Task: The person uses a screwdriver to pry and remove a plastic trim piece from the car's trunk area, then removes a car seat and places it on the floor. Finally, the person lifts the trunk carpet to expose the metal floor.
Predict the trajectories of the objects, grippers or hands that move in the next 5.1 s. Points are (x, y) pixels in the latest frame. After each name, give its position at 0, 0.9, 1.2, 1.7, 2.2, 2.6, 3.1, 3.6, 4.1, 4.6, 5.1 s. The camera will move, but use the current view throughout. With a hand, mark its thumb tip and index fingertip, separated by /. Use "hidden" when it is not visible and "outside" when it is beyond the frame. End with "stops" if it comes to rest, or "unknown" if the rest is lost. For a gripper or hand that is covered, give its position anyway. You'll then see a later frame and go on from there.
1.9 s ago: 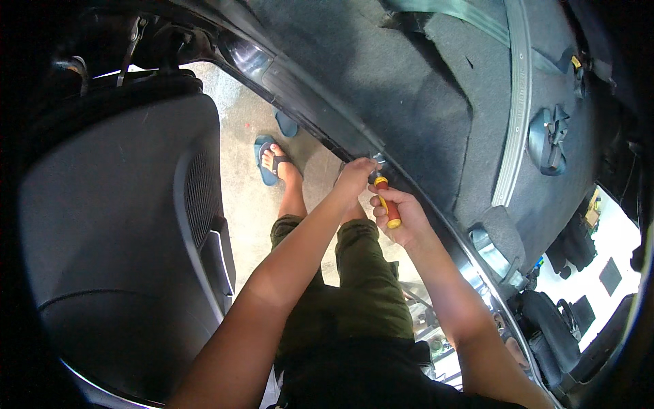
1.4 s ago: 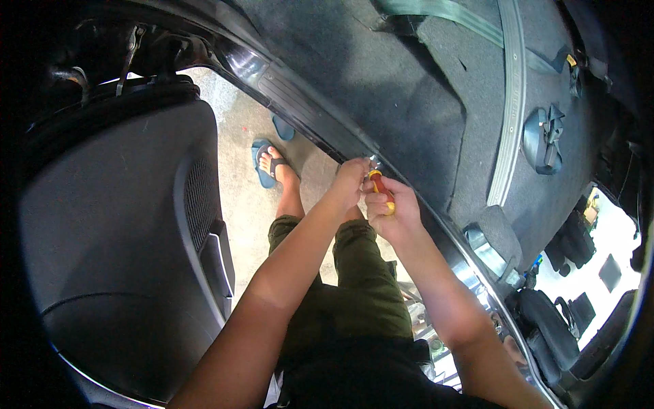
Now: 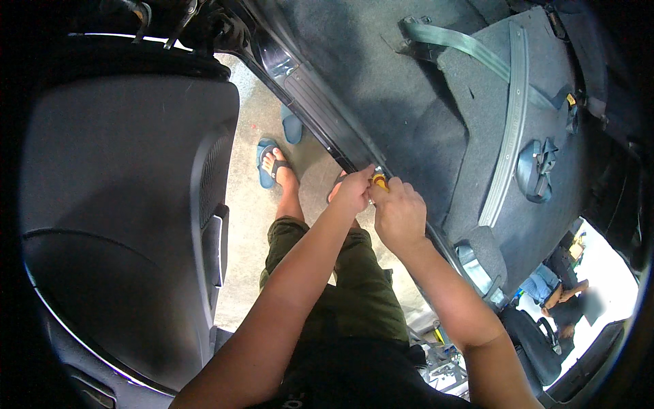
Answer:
right hand: (373, 197)/(380, 183) (377, 192)/(388, 185) (379, 203)/(394, 196) (373, 204)/(396, 195) (380, 199)/(381, 187) (372, 203)/(389, 194) (388, 202)/(392, 193) (381, 214)/(388, 202) (385, 198)/(387, 185) stops

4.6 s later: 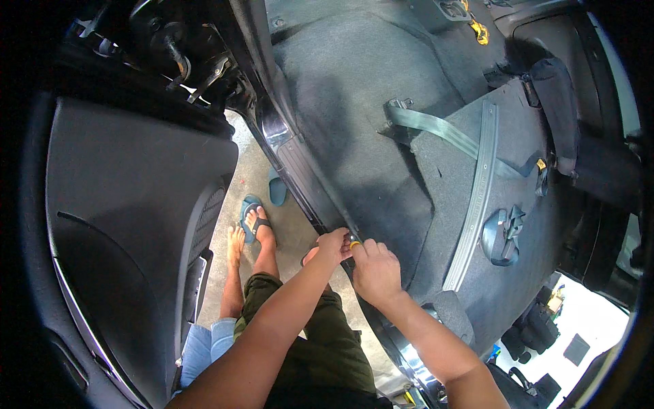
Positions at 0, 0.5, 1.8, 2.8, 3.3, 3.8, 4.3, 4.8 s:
red and yellow screwdriver: (355, 244) (357, 245) (332, 217) (325, 204) (320, 218) (322, 203) (323, 208) hidden
left hand: (348, 230)/(348, 233) (346, 227)/(346, 232) (299, 209)/(302, 207) (318, 194)/(324, 198) (313, 197)/(318, 197) (316, 194)/(320, 198) (319, 195)/(324, 200) (327, 209)/(325, 211)
right hand: (354, 263)/(359, 252) (357, 262)/(360, 251) (336, 239)/(335, 229) (317, 222)/(325, 205) (306, 217)/(310, 209) (309, 222)/(319, 208) (321, 198)/(317, 199) (307, 213)/(314, 202)

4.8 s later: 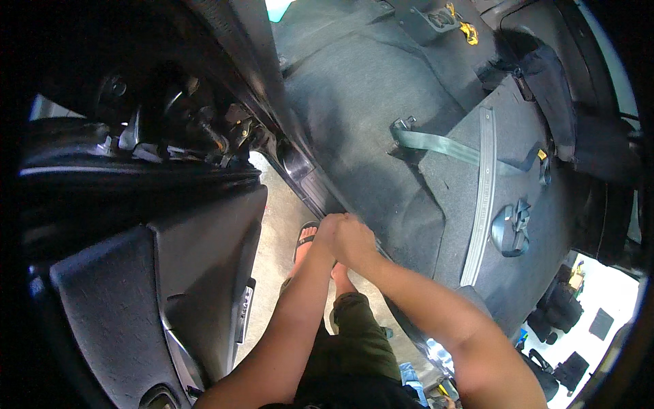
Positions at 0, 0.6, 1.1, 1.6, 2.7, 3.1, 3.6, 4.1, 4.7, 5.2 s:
left hand: (350, 227)/(348, 229) (332, 211)/(337, 214) (343, 210)/(348, 213) (339, 213)/(342, 213) (343, 216)/(343, 211) (341, 210)/(348, 210) (343, 207)/(352, 206) (344, 207)/(353, 206) (343, 204)/(348, 210) (345, 201)/(350, 205)
right hand: (336, 237)/(340, 225) (334, 240)/(330, 223) (340, 244)/(336, 232) (339, 249)/(336, 239) (341, 249)/(336, 235) (345, 243)/(336, 228) (347, 243)/(346, 226) (341, 245)/(338, 229) (353, 246)/(344, 232) (351, 243)/(342, 232)

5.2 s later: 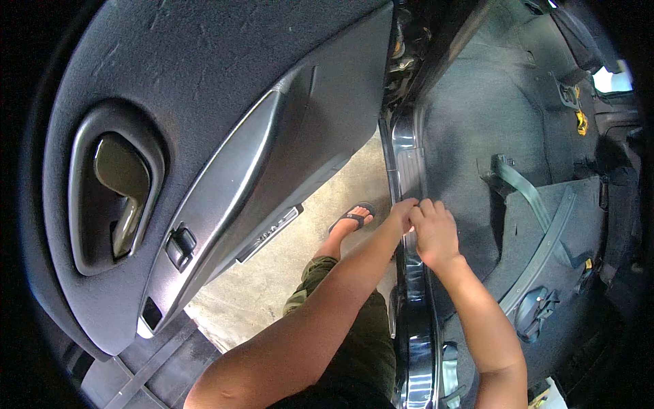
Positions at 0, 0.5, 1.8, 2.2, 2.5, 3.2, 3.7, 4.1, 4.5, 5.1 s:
red and yellow screwdriver: (422, 212) (426, 218) (430, 166) (416, 150) (417, 152) (418, 156) (419, 159) hidden hidden hidden
left hand: (419, 198)/(420, 204) (415, 200)/(416, 207) (403, 199)/(408, 202) (407, 202)/(411, 206) (409, 197)/(411, 201) (411, 171)/(404, 158) (413, 175)/(409, 163) (405, 184)/(400, 175) (415, 164)/(407, 155) (412, 165)/(407, 156)
right hand: (417, 229)/(417, 213) (429, 236)/(428, 228) (439, 173)/(439, 170) (419, 157)/(427, 157) (419, 161)/(419, 158) (422, 159)/(425, 155) (412, 155)/(415, 160) (406, 158)/(407, 157) (396, 160)/(396, 156) (396, 170)/(397, 165)

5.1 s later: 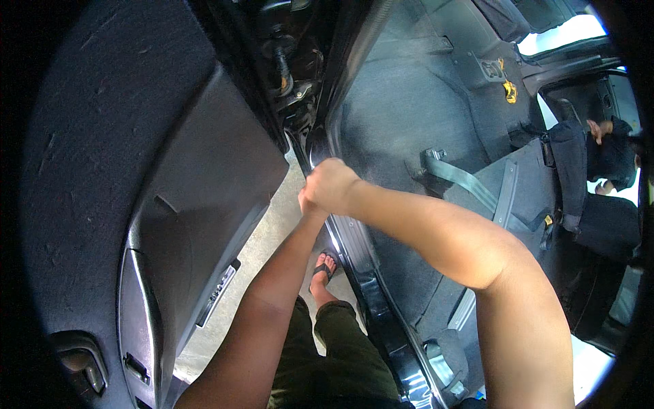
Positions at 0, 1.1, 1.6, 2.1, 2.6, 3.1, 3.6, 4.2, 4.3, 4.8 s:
right hand: (320, 200)/(320, 194) (334, 190)/(334, 179) (337, 187)/(337, 179) (337, 184)/(337, 176) (340, 186)/(334, 175) (340, 187)/(336, 178) (336, 187)/(331, 175) (327, 190)/(327, 177) (323, 190)/(320, 176) (326, 184)/(322, 168)

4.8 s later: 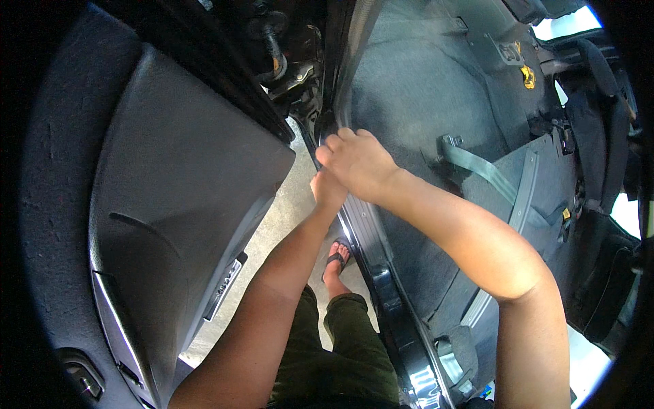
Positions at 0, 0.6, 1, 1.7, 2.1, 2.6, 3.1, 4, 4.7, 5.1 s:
red and yellow screwdriver: hidden hidden hidden (419, 248) (400, 276) (409, 268) (412, 296) (394, 269) (371, 230) (393, 253)
short dark gray plastic sill trim: (361, 215) (361, 215) (361, 215) (361, 215) (361, 215) (361, 215) (361, 215) (360, 217) (356, 214) (386, 222)
left hand: (347, 172)/(341, 167) (349, 168)/(342, 166) (348, 167)/(342, 165) (276, 291)/(283, 291) (212, 291)/(213, 281) (210, 290)/(213, 281) (264, 280)/(265, 274) (370, 223)/(335, 225) (369, 217)/(352, 216) (383, 225)/(370, 214)
right hand: (336, 173)/(330, 156) (340, 169)/(333, 151) (343, 171)/(343, 157) (434, 250)/(438, 249) (419, 280)/(423, 276) (423, 286)/(423, 275) (404, 311)/(408, 309) (384, 278)/(391, 272) (366, 247)/(368, 239) (386, 266)/(394, 252)

